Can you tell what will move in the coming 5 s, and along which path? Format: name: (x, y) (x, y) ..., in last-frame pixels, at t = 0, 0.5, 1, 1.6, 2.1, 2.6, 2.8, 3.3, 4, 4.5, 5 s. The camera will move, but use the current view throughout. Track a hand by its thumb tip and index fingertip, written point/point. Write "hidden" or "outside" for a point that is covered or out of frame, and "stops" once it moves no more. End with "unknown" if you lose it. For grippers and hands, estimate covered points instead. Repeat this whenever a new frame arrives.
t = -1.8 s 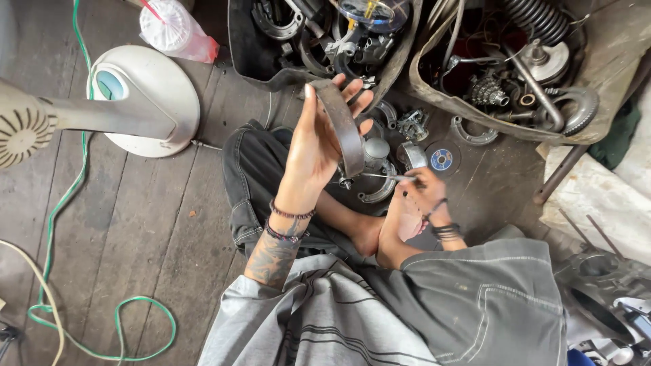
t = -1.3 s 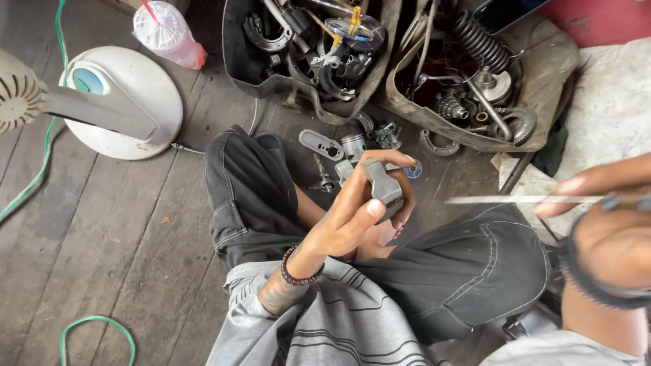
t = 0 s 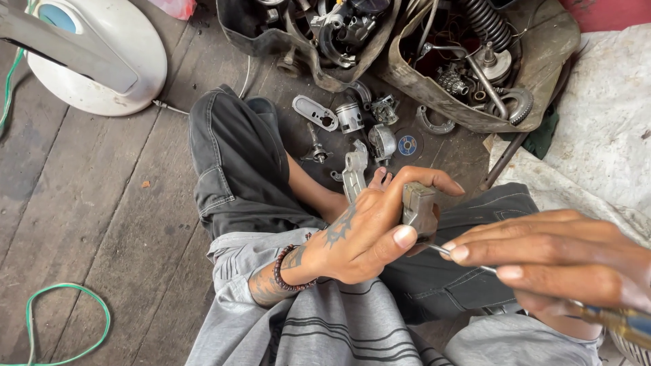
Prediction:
curved metal brake shoe: (419, 211) (409, 198) (404, 183) (408, 198) (408, 198) (406, 189) (401, 194) (403, 197) (411, 215) (406, 203) (403, 200)
screwdriver with blue and amber handle: (554, 297) (537, 282) (527, 256) (552, 266) (551, 254) (549, 257) (561, 256) (563, 257) (547, 268) (526, 296) (569, 260)
left hand: (414, 228)/(449, 188) (439, 246)/(431, 182) (430, 212)/(426, 171) (448, 252)/(437, 177) (447, 242)/(434, 175) (445, 225)/(430, 177) (443, 245)/(431, 169) (449, 250)/(428, 183) (439, 256)/(431, 197) (430, 240)/(419, 185) (444, 254)/(417, 178)
right hand: (527, 289)/(474, 257) (487, 269)/(480, 247) (475, 242)/(462, 225) (514, 253)/(462, 229) (506, 251)/(485, 230) (510, 246)/(446, 216) (529, 241)/(476, 220) (514, 245)/(486, 233) (541, 285)/(491, 254) (484, 278)/(451, 246) (529, 282)/(511, 229)

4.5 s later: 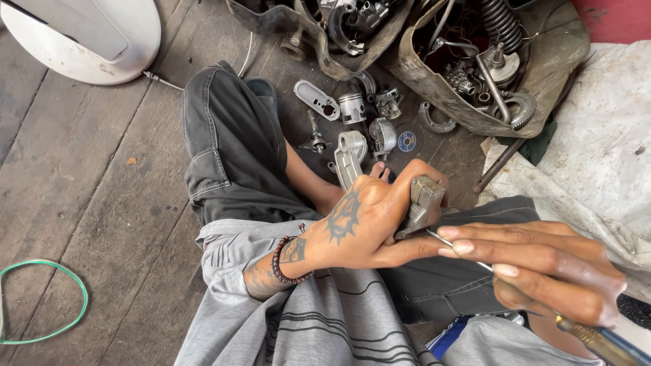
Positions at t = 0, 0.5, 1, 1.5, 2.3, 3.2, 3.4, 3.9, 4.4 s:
curved metal brake shoe: (423, 205) (422, 202) (424, 205) (421, 202) (277, 157) (287, 158) (315, 164) (392, 205) (408, 216)
screwdriver with blue and amber handle: (544, 310) (581, 274) (559, 293) (577, 259) (381, 104) (393, 145) (405, 138) (588, 257) (558, 299)
left hand: (447, 246)/(438, 188) (461, 261)/(438, 180) (456, 249)/(443, 184) (467, 264)/(437, 181) (346, 167)/(299, 132) (353, 173)/(312, 139) (380, 187)/(343, 144) (416, 242)/(411, 189) (443, 268)/(421, 209)
right hand: (499, 288)/(469, 253) (540, 294)/(522, 238) (502, 281)/(483, 245) (532, 259)/(561, 232) (376, 101)/(369, 80) (389, 146)/(385, 134) (395, 132)/(392, 111) (553, 260)/(524, 224) (510, 300)/(492, 273)

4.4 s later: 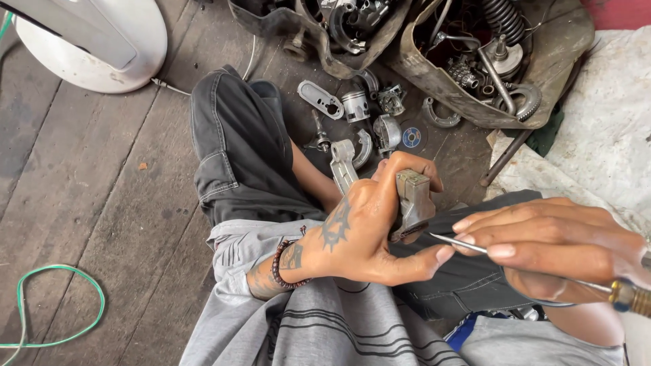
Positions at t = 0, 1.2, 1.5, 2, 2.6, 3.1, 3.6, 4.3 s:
curved metal brake shoe: (413, 203) (418, 212) (421, 206) (420, 192) (421, 199) (424, 211) (424, 207) (423, 199)
screwdriver with blue and amber handle: (565, 278) (550, 296) (549, 272) (545, 270) (557, 293) (555, 290) (544, 289) (555, 287)
left hand: (449, 252)/(425, 196) (450, 267)/(433, 188) (449, 250)/(430, 178) (446, 230)/(426, 167) (460, 250)/(433, 177) (454, 263)/(436, 183) (446, 249)/(435, 181) (456, 261)/(442, 165)
right hand: (517, 282)/(498, 255) (501, 316)/(468, 271) (483, 271)/(463, 247) (479, 243)/(465, 228) (478, 273)/(482, 249) (496, 290)/(472, 260) (481, 287)/(457, 253) (485, 287)/(470, 251)

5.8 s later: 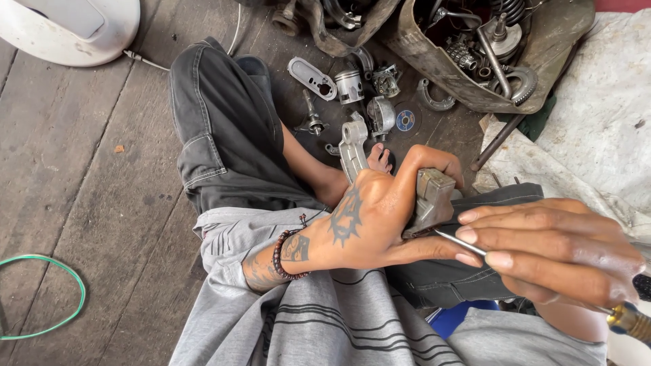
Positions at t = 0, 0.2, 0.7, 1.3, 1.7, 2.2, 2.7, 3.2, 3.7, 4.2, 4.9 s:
curved metal brake shoe: (432, 200) (433, 201) (435, 204) (434, 208) (432, 211) (427, 181) (418, 175) (414, 173) (404, 176) (301, 141) (296, 103)
screwdriver with blue and amber handle: (570, 293) (569, 295) (569, 290) (564, 289) (560, 294) (579, 222) (559, 244) (543, 275) (578, 240) (472, 64) (401, 68)
left hand: (470, 257)/(451, 175) (468, 255)/(452, 177) (468, 260)/(452, 179) (468, 265)/(452, 178) (462, 261)/(451, 180) (472, 244)/(438, 143) (464, 235)/(429, 140) (454, 208)/(421, 139) (463, 228)/(415, 148) (387, 163)/(318, 113) (365, 124)/(313, 84)
right hand: (504, 282)/(476, 241) (501, 290)/(479, 255) (502, 291)/(482, 260) (502, 285)/(483, 248) (503, 300)/(479, 266) (514, 247)/(525, 191) (515, 251)/(481, 220) (465, 240)/(475, 225) (533, 210)/(528, 197) (435, 44)/(419, 37) (384, 54)/(381, 49)

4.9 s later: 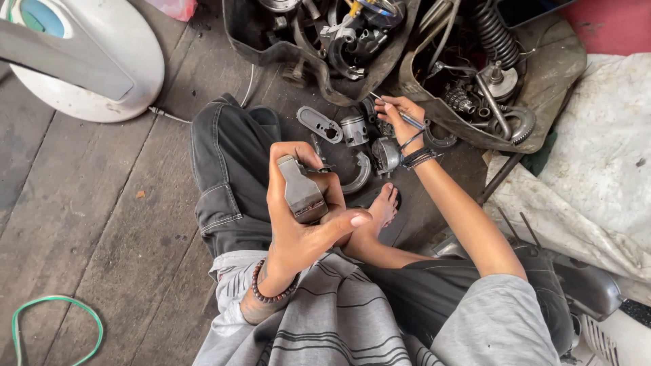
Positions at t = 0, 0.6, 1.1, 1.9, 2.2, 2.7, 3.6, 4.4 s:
curved metal brake shoe: (301, 189) (315, 188) (309, 227) (354, 255) (352, 264) (347, 256) (392, 280) (403, 284)
screwdriver with blue and amber handle: (401, 115) (411, 139) (390, 117) (532, 193) (525, 186) (503, 215) (554, 348) outside
left hand: (362, 212)/(316, 168) (369, 198)/(332, 164) (367, 228)/(328, 191) (412, 269)/(375, 228) (420, 285)/(380, 242) (409, 277)/(368, 236) (437, 320)/(404, 255) (447, 336)/(420, 263)
right hand: (384, 103)/(381, 97) (398, 128)/(393, 125) (381, 113)/(378, 95) (507, 193)/(494, 178) (518, 181)/(482, 177) (456, 199)/(475, 192) (515, 333)/(545, 337) outside/(500, 355)

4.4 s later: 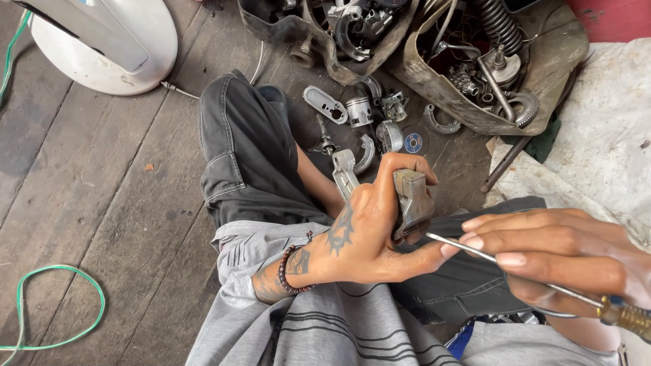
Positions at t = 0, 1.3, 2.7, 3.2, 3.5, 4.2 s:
curved metal brake shoe: (412, 201) (427, 209) (425, 201) (428, 204) (424, 198) (424, 198)
screwdriver with blue and amber handle: (570, 292) (566, 270) (567, 260) (557, 256) (545, 245) (551, 244)
left hand: (454, 245)/(428, 180) (456, 263)/(437, 181) (457, 262)/(434, 171) (457, 262)/(434, 172) (452, 245)/(426, 166) (456, 255)/(430, 163)
right hand: (512, 290)/(506, 259) (485, 263)/(486, 253) (525, 275)/(521, 243) (508, 255)/(498, 251) (491, 240)/(489, 234) (522, 242)/(521, 230)

